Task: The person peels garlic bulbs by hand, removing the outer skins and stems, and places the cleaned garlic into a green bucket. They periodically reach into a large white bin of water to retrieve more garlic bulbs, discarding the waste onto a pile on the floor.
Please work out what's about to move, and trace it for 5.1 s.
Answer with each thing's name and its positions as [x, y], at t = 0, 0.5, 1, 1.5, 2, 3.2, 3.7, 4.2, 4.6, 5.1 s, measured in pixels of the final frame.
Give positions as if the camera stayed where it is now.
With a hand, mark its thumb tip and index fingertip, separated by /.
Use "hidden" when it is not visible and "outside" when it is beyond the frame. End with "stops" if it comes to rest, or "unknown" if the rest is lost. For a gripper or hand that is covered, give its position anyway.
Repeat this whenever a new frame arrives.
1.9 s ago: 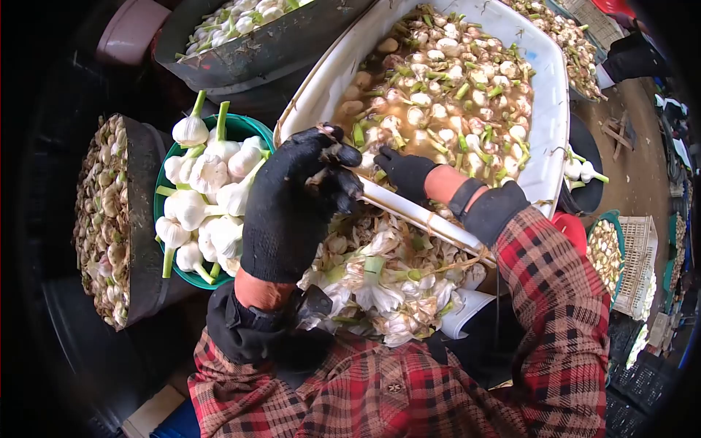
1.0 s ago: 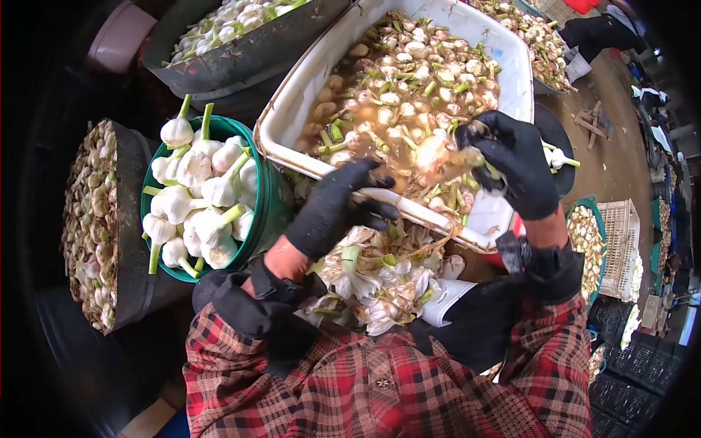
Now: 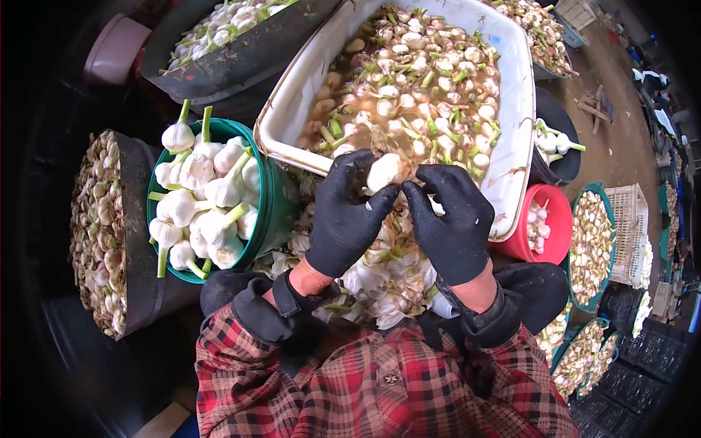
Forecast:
garlic bulb: [384, 173] [394, 187] [400, 194] [402, 195] [404, 202] [404, 219] [403, 210] [378, 191] hidden hidden
left hand: [394, 189]/[376, 158] [394, 203]/[388, 173] [392, 191]/[399, 165] [408, 210]/[406, 175] [408, 212]/[407, 178] [401, 234]/[419, 180] [409, 230]/[425, 189] [375, 170]/[384, 170] [270, 52]/[281, 20] [368, 157]/[382, 161]
right hand: [415, 188]/[422, 177] [424, 194]/[428, 194] [470, 191]/[467, 178] [413, 225]/[427, 189] [425, 209]/[427, 201] [421, 194]/[420, 202] [422, 202]/[427, 196] [390, 309]/[380, 297] [420, 212]/[407, 186] [386, 119]/[385, 104]

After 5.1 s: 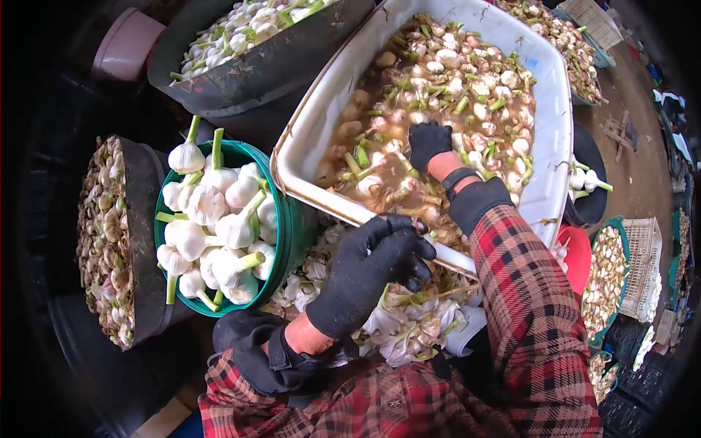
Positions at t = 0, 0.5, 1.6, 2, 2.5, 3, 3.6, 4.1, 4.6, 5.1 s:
garlic bulb: hidden hidden [414, 215] [415, 227] [430, 236] [432, 241] [437, 267] [430, 256] [428, 257] [398, 295]
left hand: [407, 231]/[419, 229] [429, 255]/[440, 249] [418, 229]/[403, 198] [420, 238]/[405, 206] [433, 261]/[430, 212] [435, 254]/[441, 215] [441, 291]/[444, 236] [444, 272]/[427, 229] [432, 285]/[447, 240] [385, 310]/[408, 267]
right hand: [417, 149]/[416, 130] [415, 152]/[415, 138] [445, 239]/[453, 211] [449, 240]/[452, 237] [485, 218]/[486, 215] [458, 248]/[461, 234] [460, 251]/[465, 247] [453, 243]/[456, 240] [466, 226]/[472, 225] [468, 256]/[471, 249]

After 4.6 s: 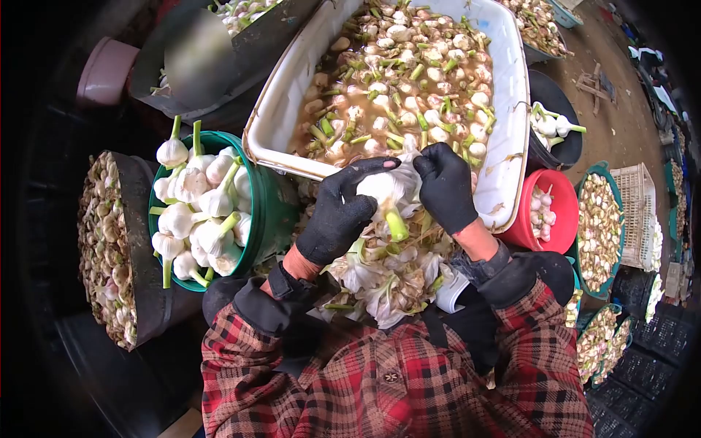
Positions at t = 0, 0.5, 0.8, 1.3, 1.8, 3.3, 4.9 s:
garlic bulb: [381, 191] [338, 206] [176, 42] hidden hidden hidden hidden
garlic bulb: hidden hidden hidden hidden [370, 155] [375, 178] [196, 17]
left hand: [383, 209]/[391, 167] [326, 218]/[346, 183] [167, 58]/[206, 37] [412, 248]/[410, 229] [359, 163]/[368, 145] [379, 182]/[381, 158] [203, 64]/[236, 34]
right hand: [417, 161]/[424, 160] [424, 188]/[425, 181] [395, 273]/[380, 245] [388, 124]/[396, 118] [394, 157]/[390, 139] [403, 178]/[401, 170] [405, 213]/[397, 195]

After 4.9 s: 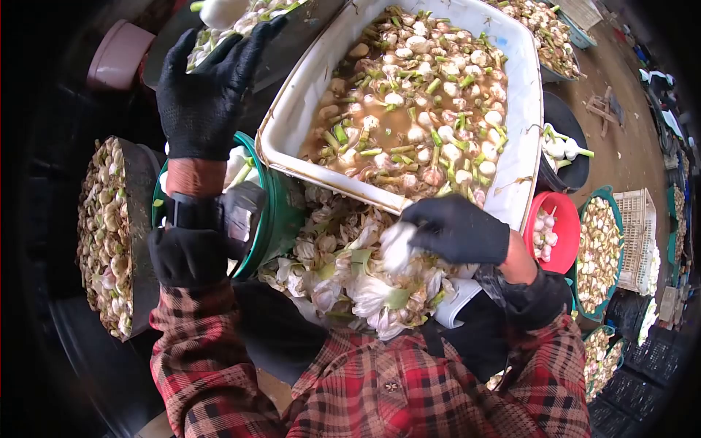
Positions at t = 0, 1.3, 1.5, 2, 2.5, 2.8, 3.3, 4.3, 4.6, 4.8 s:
garlic bulb: hidden [378, 167] [375, 169] [385, 179] [384, 179] [385, 188] [391, 195] [391, 199] [393, 213] [370, 212]
left hand: [227, 61]/[263, 33] [382, 174]/[370, 157] [381, 177]/[366, 156] [388, 188]/[377, 158] [387, 197]/[389, 162] [383, 184]/[393, 161] [401, 194]/[400, 175] [398, 213]/[395, 169] [382, 223]/[401, 185] [319, 187]/[357, 154]
right hand: [419, 231]/[412, 212] [395, 173]/[399, 148] [399, 173]/[403, 157] [415, 178]/[419, 179] [428, 176]/[426, 157] [410, 192]/[412, 177] [419, 195]/[420, 190] [418, 179]/[418, 182] [428, 181]/[434, 175] [451, 178]/[455, 172]

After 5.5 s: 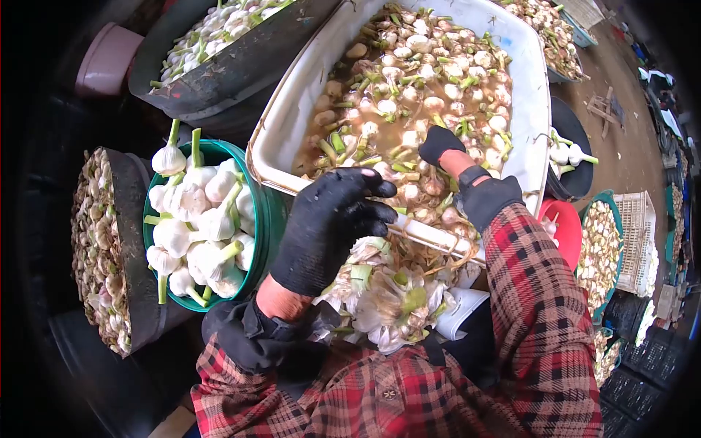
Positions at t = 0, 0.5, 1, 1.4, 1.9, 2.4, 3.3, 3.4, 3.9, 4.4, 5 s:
garlic bulb: hidden [399, 194] [391, 199] [402, 211] [398, 206] [404, 215] [415, 238] [413, 230] [401, 230] [372, 191] hidden
small garlic piece: hidden hidden hidden hidden hidden hidden hidden hidden hidden [438, 268] [583, 232]
left hand: [347, 182]/[373, 169] [381, 192]/[408, 187] [399, 210]/[381, 181] [404, 223]/[394, 185] [404, 218]/[385, 186] [396, 224]/[404, 187] [413, 264]/[418, 207] [412, 256]/[417, 203] [421, 249]/[413, 208] [354, 174]/[382, 168] [444, 279]/[448, 265]
right hand: [420, 146]/[430, 139] [431, 198]/[425, 177] [421, 209]/[423, 202] [445, 197]/[447, 195] [426, 216]/[432, 211] [470, 188]/[467, 180] [438, 217]/[441, 213] [435, 217]/[438, 210] [431, 219]/[436, 216] [425, 267]/[428, 251] [582, 231]/[590, 220]

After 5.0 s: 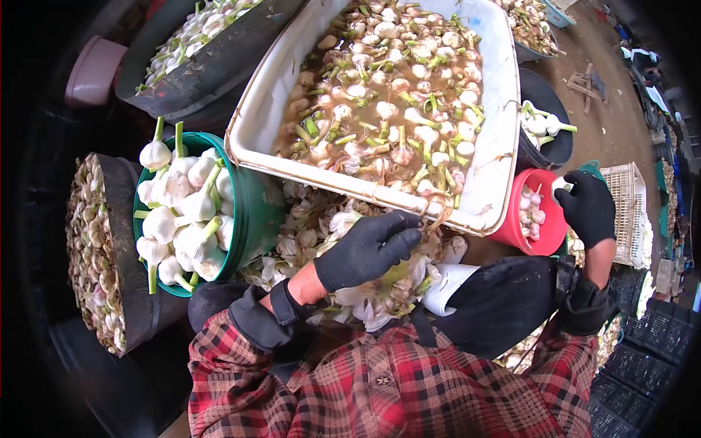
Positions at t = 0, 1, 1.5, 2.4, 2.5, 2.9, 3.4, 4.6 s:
garlic bulb: hidden [375, 152] [356, 159] [371, 170] [370, 172] [379, 188] [385, 193] [351, 182]
left hand: [414, 236]/[419, 225] [347, 153]/[381, 149] [368, 172]/[345, 140] [355, 172]/[369, 141] [371, 189]/[374, 153] [386, 198]/[388, 178] [396, 218]/[385, 167] [362, 201]/[350, 162]
right hand: [559, 186]/[566, 174] [417, 148]/[408, 136] [389, 159]/[393, 154] [410, 167]/[407, 149] [401, 176]/[400, 158] [406, 184]/[409, 179] [401, 179]/[401, 174] [395, 206]/[399, 204]

